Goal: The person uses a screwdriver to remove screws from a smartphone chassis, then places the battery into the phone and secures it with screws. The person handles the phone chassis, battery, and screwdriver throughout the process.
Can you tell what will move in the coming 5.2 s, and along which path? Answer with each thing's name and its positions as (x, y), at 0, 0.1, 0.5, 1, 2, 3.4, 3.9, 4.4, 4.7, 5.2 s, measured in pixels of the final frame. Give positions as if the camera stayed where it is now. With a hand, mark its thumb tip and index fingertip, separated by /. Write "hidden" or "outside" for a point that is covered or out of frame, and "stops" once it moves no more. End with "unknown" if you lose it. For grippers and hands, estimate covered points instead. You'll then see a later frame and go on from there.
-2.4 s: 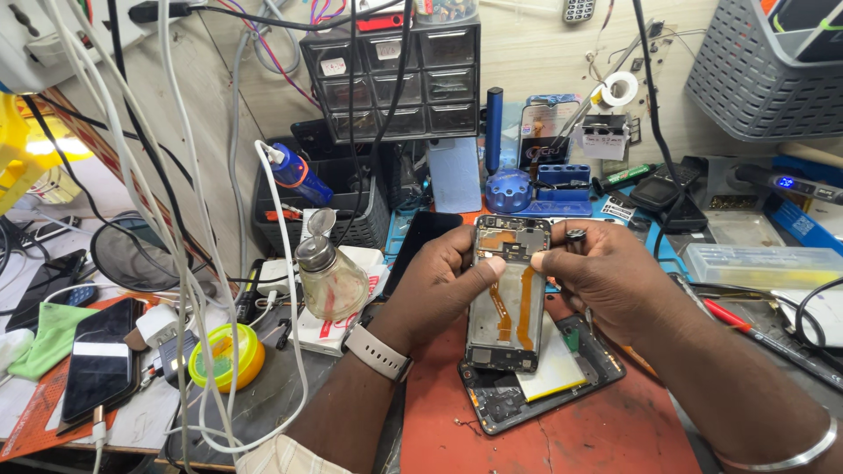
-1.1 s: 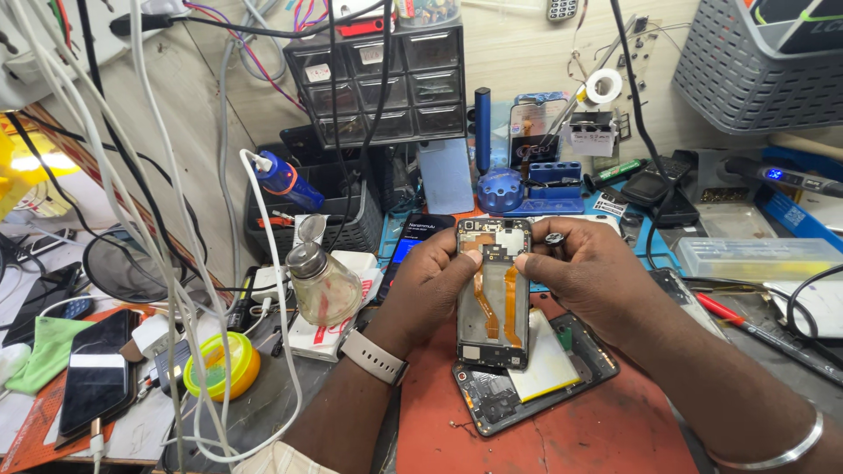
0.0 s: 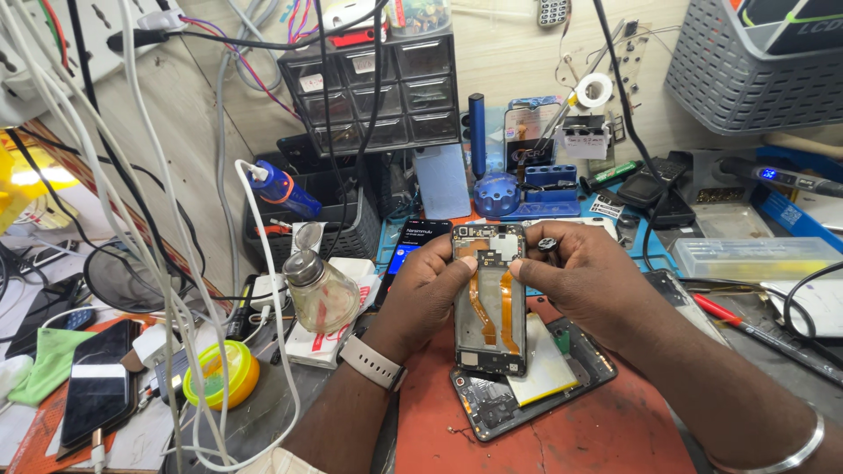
smartphone chassis: (489, 299) (487, 298) (488, 295) (499, 293) (433, 249) (473, 273) (516, 281) (513, 285) (509, 283) (522, 271)
white battery with yellow edges: (544, 365) (544, 365) (544, 365) (544, 365) (544, 365) (525, 287) (519, 287) (511, 295) (508, 293) (522, 281)
small precision screwdriver: (549, 249) (547, 248) (547, 247) (557, 242) (549, 278) (574, 247) (581, 237) (559, 257) (559, 263) (575, 244)
left hand: (473, 261)/(492, 248) (472, 263)/(492, 250) (472, 259)/(490, 249) (456, 253)/(483, 248) (412, 231)/(420, 212) (449, 259)/(457, 224) (503, 280)/(496, 235) (505, 291)/(494, 242) (497, 290)/(489, 238) (505, 300)/(493, 239)
right hand: (511, 270)/(503, 265) (511, 270)/(503, 265) (510, 268)/(503, 266) (521, 258)/(513, 256) (512, 320)/(536, 277) (526, 248)/(534, 264) (530, 261)/(538, 252) (514, 281)/(547, 280) (515, 286)/(542, 285) (539, 259)/(545, 266)

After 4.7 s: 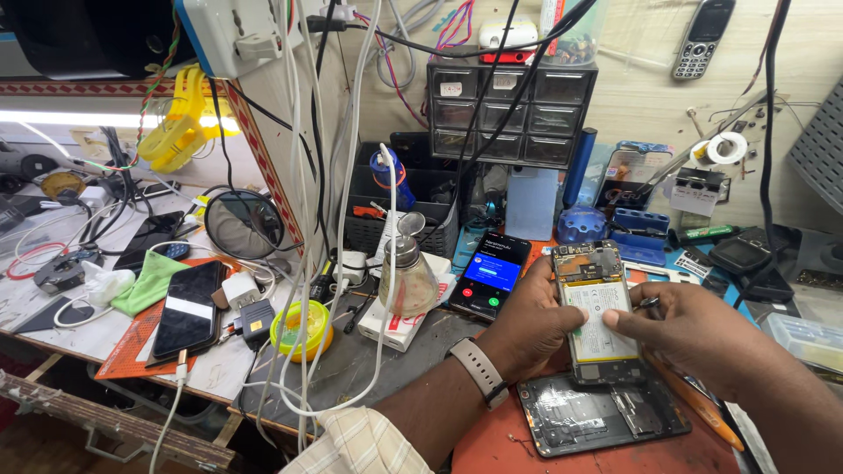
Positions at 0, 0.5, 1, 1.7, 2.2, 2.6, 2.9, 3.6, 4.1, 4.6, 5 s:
smartphone chassis: (597, 313) (611, 305) (610, 304) (614, 306) (624, 289) (627, 291) (628, 291) (600, 290) (610, 307) stops
white battery with yellow edges: (599, 323) (614, 315) (616, 314) (619, 316) (634, 298) (640, 302) (643, 301) (613, 300) (622, 318) stops
small precision screwdriver: (652, 307) (672, 293) (666, 296) (666, 297) (678, 286) (681, 286) (680, 288) (666, 287) stops
left hand: (588, 317)/(586, 265) (592, 329)/(586, 268) (589, 318)/(584, 266) (592, 323)/(583, 276) (493, 287)/(516, 250) (481, 280)/(493, 240) (482, 288)/(487, 245) (580, 290)/(579, 287) (600, 314)/(597, 291) (604, 317)/(600, 294) (609, 322)/(602, 296)
right hand: (602, 318)/(625, 325) (631, 298)/(631, 307) (619, 299)/(625, 312) (624, 299)/(629, 310) (637, 286)/(646, 300) (638, 284)/(650, 300) (638, 285)/(648, 303) (619, 287)/(609, 293) (634, 274)/(622, 283) (636, 278)/(620, 283) (638, 279)/(615, 283)

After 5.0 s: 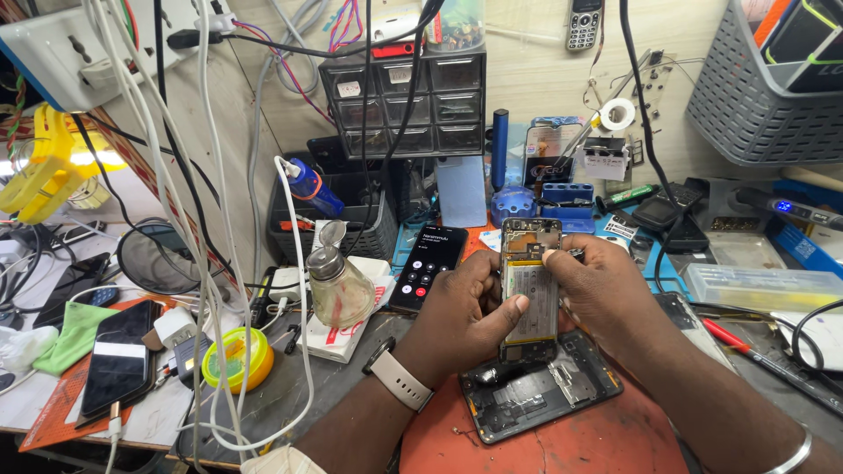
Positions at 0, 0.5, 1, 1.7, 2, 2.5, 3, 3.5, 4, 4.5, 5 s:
smartphone chassis: (529, 290) (531, 288) (511, 270) (463, 249) (469, 254) (493, 283) (525, 334) (524, 333) (522, 335) (521, 338) (518, 363)
white battery with yellow edges: (531, 303) (531, 301) (513, 279) (466, 257) (471, 262) (491, 288) (521, 341) (519, 341) (518, 343) (518, 346) (513, 371)
small precision screwdriver: (577, 255) (580, 253) (569, 260) (573, 325) (578, 309) (585, 281) (616, 243) (600, 252) (586, 260) (588, 263) (584, 270)
silver motherboard cover plate: (570, 375) (570, 375) (570, 375) (564, 373) (556, 368) (559, 317) (562, 285) (556, 292) (552, 295) (552, 299) (552, 317)
left hand: (522, 303)/(516, 278) (522, 299)/(517, 277) (490, 269)/(498, 249) (450, 260)/(449, 235) (456, 264)/(456, 240) (473, 280)/(489, 261) (508, 327)/(526, 298) (504, 328)/(521, 298) (505, 329)/(521, 300) (504, 333)/(519, 304) (521, 299)/(525, 319)
right hand: (550, 254)/(534, 261) (549, 254)/(541, 259) (534, 268)/(526, 266) (550, 390)/(577, 343) (551, 397)/(565, 333) (545, 305)/(552, 306) (561, 262)/(567, 264) (550, 274)/(559, 278) (542, 281)/(563, 280) (544, 284)/(568, 284) (535, 294)/(541, 291)

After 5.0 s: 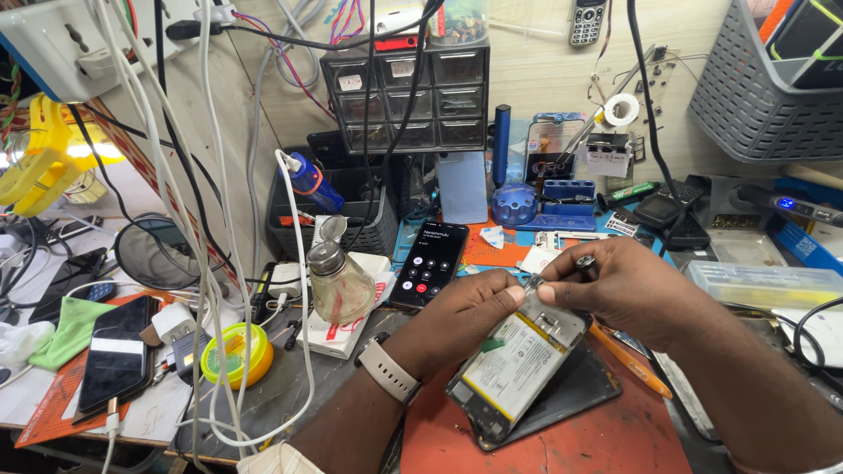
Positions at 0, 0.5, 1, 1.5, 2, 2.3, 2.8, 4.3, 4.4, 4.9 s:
smartphone chassis: (519, 359) (495, 335) (493, 335) (494, 338) (493, 344) (496, 350) (497, 360) (494, 373) (493, 372) (468, 335)
white battery with yellow edges: (514, 367) (490, 344) (487, 344) (488, 349) (488, 354) (490, 359) (490, 368) (486, 380) (485, 380) (463, 340)
small precision screwdriver: (586, 266) (588, 267) (588, 266) (585, 268) (580, 273) (578, 274) (573, 275) (569, 277) (580, 273) (564, 322)
silver motherboard cover plate: (553, 313) (523, 286) (522, 286) (522, 291) (523, 299) (525, 303) (530, 316) (532, 332) (533, 330) (491, 282)
black phone back cover: (557, 390) (557, 390) (557, 390) (557, 390) (557, 390) (557, 390) (557, 390) (557, 390) (557, 390) (535, 405)
left hand: (522, 295)/(526, 316) (496, 270)/(502, 287) (494, 269)/(498, 290) (497, 270)/(501, 293) (497, 277)/(500, 296) (507, 274)/(505, 297) (514, 287)/(510, 308) (509, 303)/(512, 323) (507, 303)/(510, 321) (460, 269)/(467, 281)
right hand: (537, 290)/(542, 287) (547, 281)/(542, 291) (553, 292)/(539, 291) (554, 295)/(547, 294) (542, 284)/(543, 306) (536, 286)/(537, 306) (524, 279)/(528, 304) (529, 289)/(538, 312) (540, 292)/(550, 311) (547, 370)/(543, 350)

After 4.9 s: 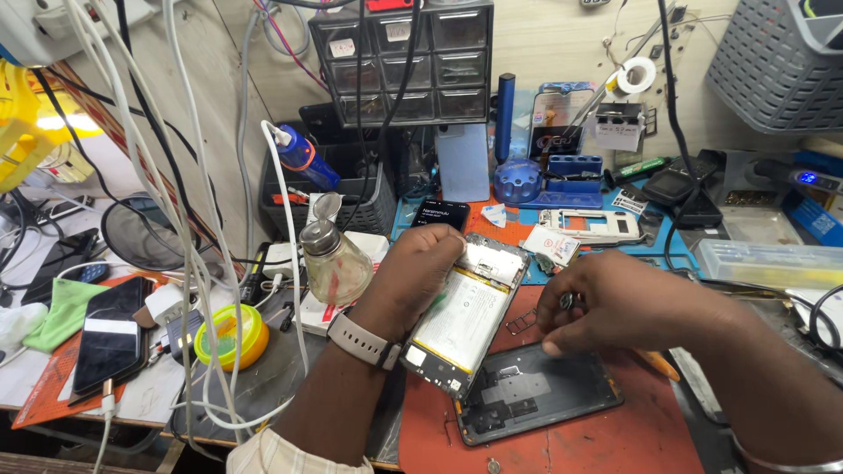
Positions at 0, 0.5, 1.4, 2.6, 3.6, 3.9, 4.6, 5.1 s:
smartphone chassis: (468, 316) (478, 358) (483, 368) stops
white battery with yellow edges: (462, 321) (470, 363) (477, 374) stops
small precision screwdriver: (569, 302) (580, 262) (573, 231) (558, 281) (553, 280) (554, 285) (550, 284) (579, 318)
silver motherboard cover plate: (493, 261) (522, 319) (526, 335) stops
black phone back cover: (537, 390) (571, 351) stops
left hand: (460, 247)/(467, 259) (497, 294)/(503, 307) (514, 307)/(502, 305) (526, 355)/(521, 317) (531, 372)/(522, 319) (531, 373)/(522, 316) (530, 371)/(522, 317) (526, 363)/(522, 311)
right hand: (550, 351)/(546, 331) (572, 285)/(574, 278) (560, 238)/(564, 190) (550, 290)/(542, 242) (553, 296)/(531, 234) (562, 302)/(535, 248) (563, 299)/(528, 238) (583, 357)/(566, 337)

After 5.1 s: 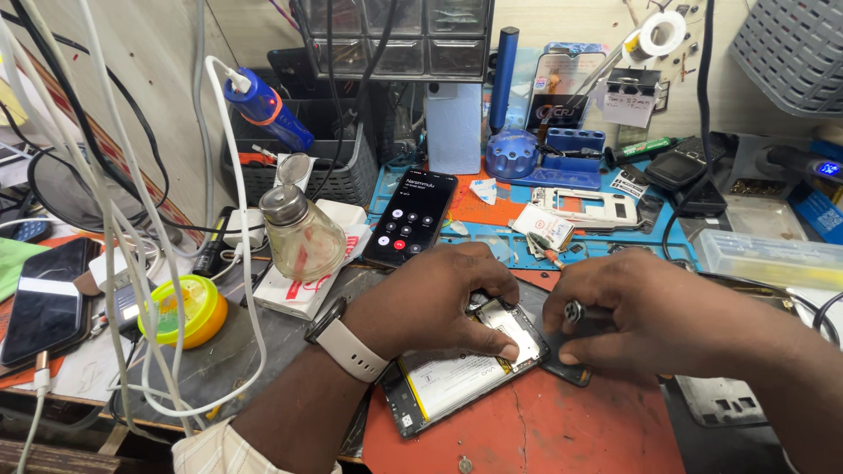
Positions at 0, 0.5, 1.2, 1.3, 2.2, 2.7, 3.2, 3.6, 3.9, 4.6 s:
smartphone chassis: (465, 367) (461, 369) (459, 370) (457, 368) (468, 368) (481, 366) (482, 366) (479, 365) (469, 365) (482, 364)
small precision screwdriver: (572, 315) (565, 333) (552, 339) (557, 328) (566, 312) (571, 315) (571, 314) (565, 306) (554, 301) (566, 313)
left hand: (510, 363)/(509, 303) (510, 367)/(509, 306) (510, 367)/(504, 306) (511, 367)/(504, 305) (520, 373)/(508, 301) (527, 381)/(515, 299) (534, 374)/(530, 300) (533, 386)/(516, 303) (526, 387)/(514, 302) (535, 377)/(521, 306)
right hand: (574, 358)/(556, 334) (553, 350)/(534, 348) (562, 363)/(574, 362) (552, 365)/(532, 348) (557, 338)/(540, 331) (574, 370)/(561, 329) (573, 364)/(558, 325) (540, 352)/(564, 327) (545, 354)/(567, 339) (576, 365)/(566, 334)

